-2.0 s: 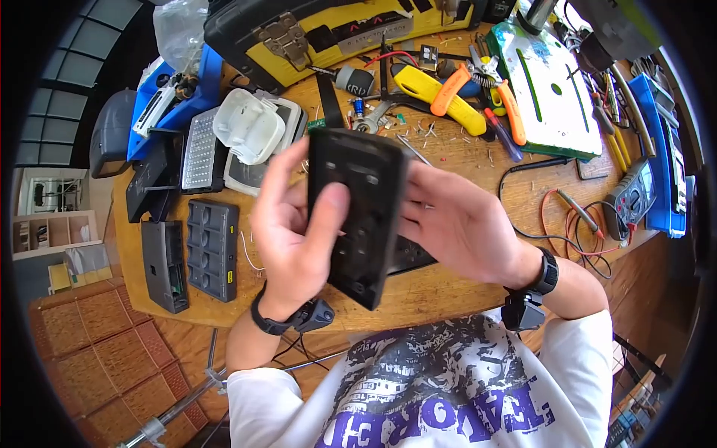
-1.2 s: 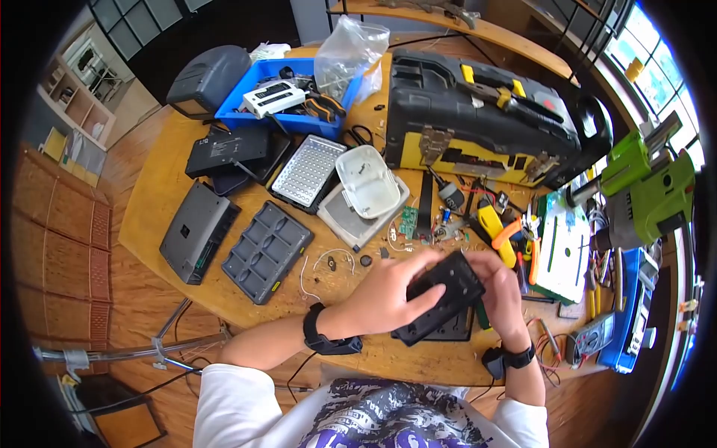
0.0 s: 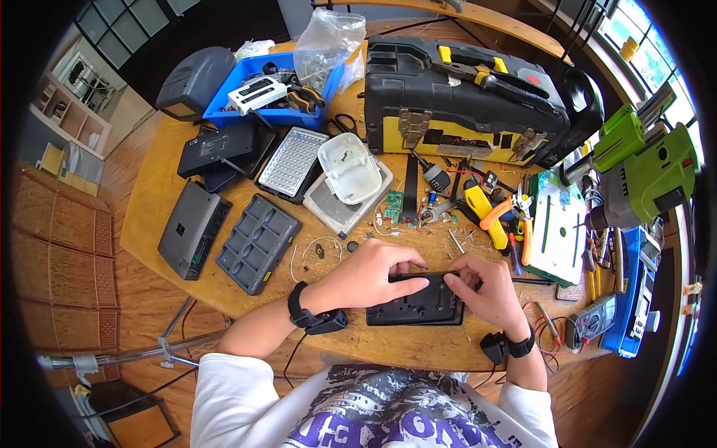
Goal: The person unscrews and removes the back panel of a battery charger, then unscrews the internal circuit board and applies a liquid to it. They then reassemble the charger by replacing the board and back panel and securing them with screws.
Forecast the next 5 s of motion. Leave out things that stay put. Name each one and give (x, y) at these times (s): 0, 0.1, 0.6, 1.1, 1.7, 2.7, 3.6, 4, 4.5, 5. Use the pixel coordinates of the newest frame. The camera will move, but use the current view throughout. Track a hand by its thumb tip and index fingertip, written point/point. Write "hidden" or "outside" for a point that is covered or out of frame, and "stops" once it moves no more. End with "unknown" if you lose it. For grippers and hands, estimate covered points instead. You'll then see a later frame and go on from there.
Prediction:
small black plastic device cover: (417, 298) (416, 299) (429, 301) (435, 297) (436, 300) (442, 290) (616, 238) (614, 223) (608, 226) (607, 237)
small black plastic device housing: (416, 318) (416, 318) (416, 318) (432, 308) (431, 310) (438, 301) (616, 242) (614, 226) (608, 230) (607, 241)
left hand: (425, 285)/(422, 265) (426, 286)/(422, 263) (413, 319)/(431, 276) (415, 322)/(441, 267) (409, 325)/(441, 265) (416, 311)/(448, 237) (411, 320)/(424, 259) (277, 274)/(258, 236) (271, 277)/(234, 221) (253, 288)/(211, 225)
right hand: (448, 279)/(455, 273) (448, 279)/(456, 272) (456, 302)/(465, 286) (489, 260)/(488, 240) (450, 324)/(454, 267) (455, 319)/(461, 244) (615, 250)/(632, 244) (608, 223)/(626, 217) (600, 225)/(617, 214) (610, 259)/(623, 241)

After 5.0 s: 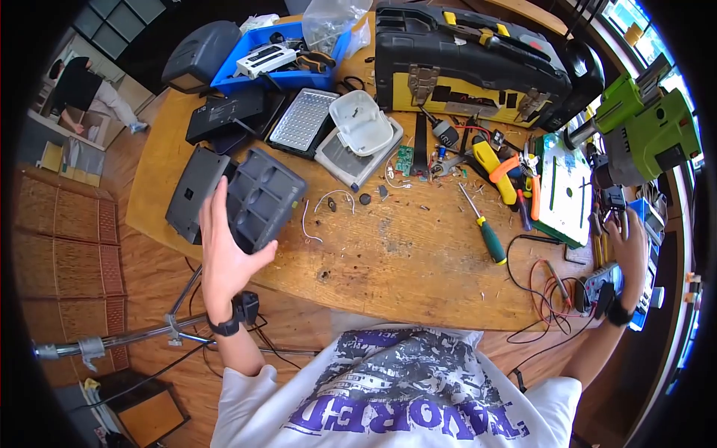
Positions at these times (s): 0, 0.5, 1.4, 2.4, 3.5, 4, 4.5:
dark gray eight-bay battery charger body: (260, 202) (423, 254) (439, 237) (438, 233) (447, 233) (442, 254) (444, 252)
gray charger back panel with label: hidden hidden hidden hidden (448, 233) (442, 254) (444, 252)
green and yellow screwdriver: (485, 228) (485, 228) (540, 182) (513, 197) (511, 208) (495, 224) (533, 222)
left hand: (264, 243)/(223, 178) (396, 287)/(433, 214) (418, 275)/(440, 198) (403, 267)/(436, 194) (429, 224)/(431, 207) (415, 251)/(400, 244) (409, 286)/(446, 215)
right hand: (616, 223)/(629, 207) (512, 266)/(517, 240) (551, 190)/(555, 166) (537, 193)/(542, 176) (488, 205)/(495, 200) (473, 230)/(486, 221) (554, 223)/(536, 195)

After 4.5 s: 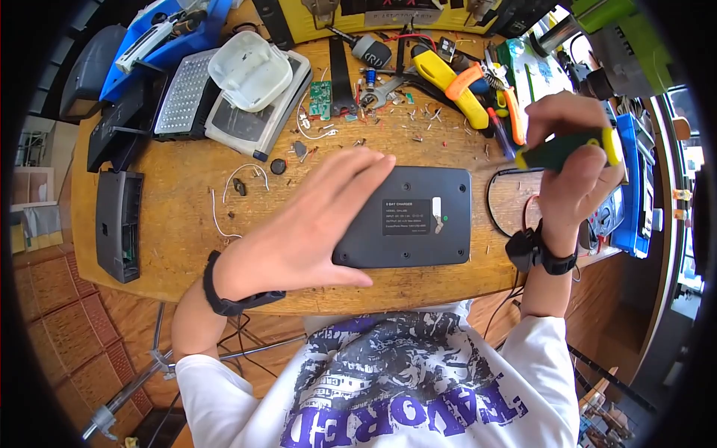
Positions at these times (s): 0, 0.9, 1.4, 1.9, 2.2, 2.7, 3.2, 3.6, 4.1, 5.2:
dark gray eight-bay battery charger body: (401, 217) (399, 216) (405, 229) (415, 230) (408, 217) stops
green and yellow screwdriver: (549, 155) (437, 157) (433, 168) (443, 190) (451, 171) (461, 135) (436, 144) (438, 155) (451, 139) (452, 159)
left hand: (364, 271)/(392, 161) (365, 264)/(380, 153) (411, 216)/(424, 141) (396, 262)/(402, 173) (380, 260)/(368, 191) (372, 270)/(368, 183) (373, 264)/(372, 179) (365, 265)/(369, 184) (369, 262)/(371, 181) (367, 270)/(369, 192)
right hand: (591, 155)/(534, 108) (420, 180)/(423, 111) (412, 182)/(446, 147) (423, 183)/(460, 154) (434, 175)/(464, 145) (461, 131)/(457, 96) (412, 147)/(430, 110) (430, 157)/(429, 119) (451, 147)/(436, 110) (441, 168)/(404, 106)

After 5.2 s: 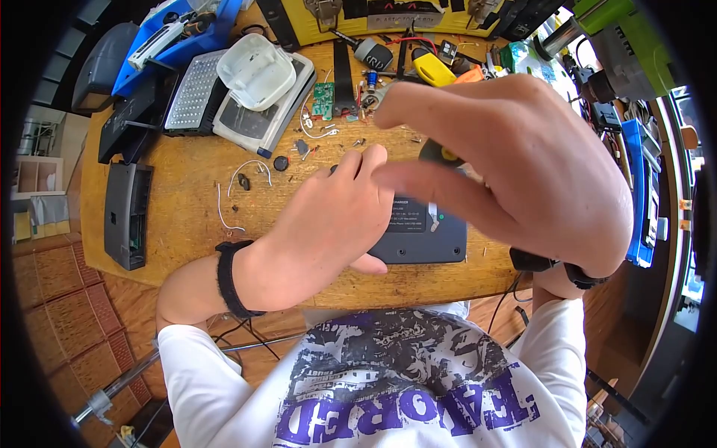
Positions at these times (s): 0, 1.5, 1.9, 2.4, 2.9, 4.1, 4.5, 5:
green and yellow screwdriver: (437, 157) (439, 156) (440, 177) (439, 156) (439, 163) (430, 160) (426, 166) (424, 166)
left hand: (363, 266)/(366, 190) (382, 262)/(388, 175) (379, 266)/(392, 174) (375, 267)/(392, 168) (376, 269)/(390, 170) (417, 207)/(411, 158) (436, 189)/(420, 161) (431, 192)/(432, 137)
right hand: (426, 165)/(390, 106) (409, 173)/(395, 116) (421, 198)/(389, 126) (431, 169)/(407, 100) (444, 177)/(411, 117) (415, 176)/(414, 113) (446, 181)/(432, 129) (461, 179)/(437, 132)

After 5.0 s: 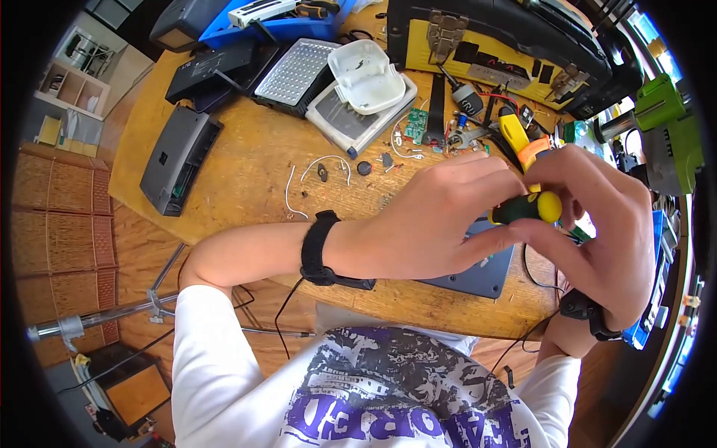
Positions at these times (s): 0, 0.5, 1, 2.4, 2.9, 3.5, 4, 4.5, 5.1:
green and yellow screwdriver: (513, 211) (514, 211) (513, 203) (521, 221) (519, 231) (525, 222) (523, 227) (525, 213) (516, 227)
left hand: (508, 232)/(523, 190) (516, 233)/(519, 197) (514, 229)/(516, 191) (512, 243)/(527, 205) (510, 250)/(530, 214) (511, 244)/(531, 209) (509, 239)/(529, 206) (511, 236)/(527, 195) (505, 243)/(520, 203)
right hand: (538, 227)/(534, 189) (534, 226)/(533, 183) (515, 211)/(534, 174) (523, 231)/(551, 203) (532, 235)/(544, 223) (531, 225)/(557, 205) (517, 236)/(557, 201) (523, 224)/(548, 191) (501, 253)/(540, 192)

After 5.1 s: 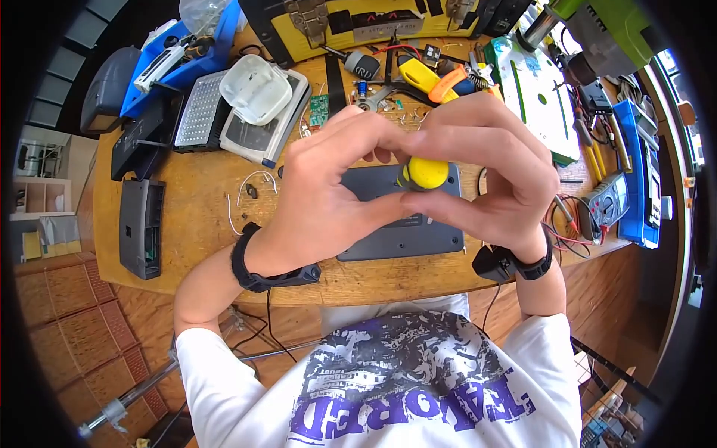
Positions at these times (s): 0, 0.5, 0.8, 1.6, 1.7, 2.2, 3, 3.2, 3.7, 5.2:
dark gray eight-bay battery charger body: (399, 217) (399, 209) (376, 199) (370, 200) (372, 200) (372, 199) (369, 200) (372, 205) (363, 198) (363, 198)
gray charger back panel with label: (399, 217) (400, 209) (379, 199) (370, 197) (371, 198) (366, 199) (349, 203) (338, 199) (224, 204) (195, 226)
green and yellow screwdriver: (417, 175) (452, 130) (436, 149) (487, 164) (487, 164) (487, 164) (487, 164) (487, 164) (487, 164) (459, 193)
left hand: (420, 195)/(413, 147) (387, 257)/(409, 156) (365, 244)/(382, 144) (345, 240)/(357, 132) (343, 239)/(357, 132) (344, 239)/(358, 132) (332, 240)/(343, 132) (320, 240)/(329, 120) (239, 264)/(213, 183) (396, 270)/(394, 177)
right hand: (406, 209)/(412, 128) (458, 144)/(443, 115) (446, 165)/(428, 137) (405, 231)/(379, 151) (402, 228)/(386, 158) (400, 231)/(372, 147) (397, 239)/(373, 149) (395, 244)/(370, 135) (450, 144)/(437, 98) (461, 214)/(484, 181)

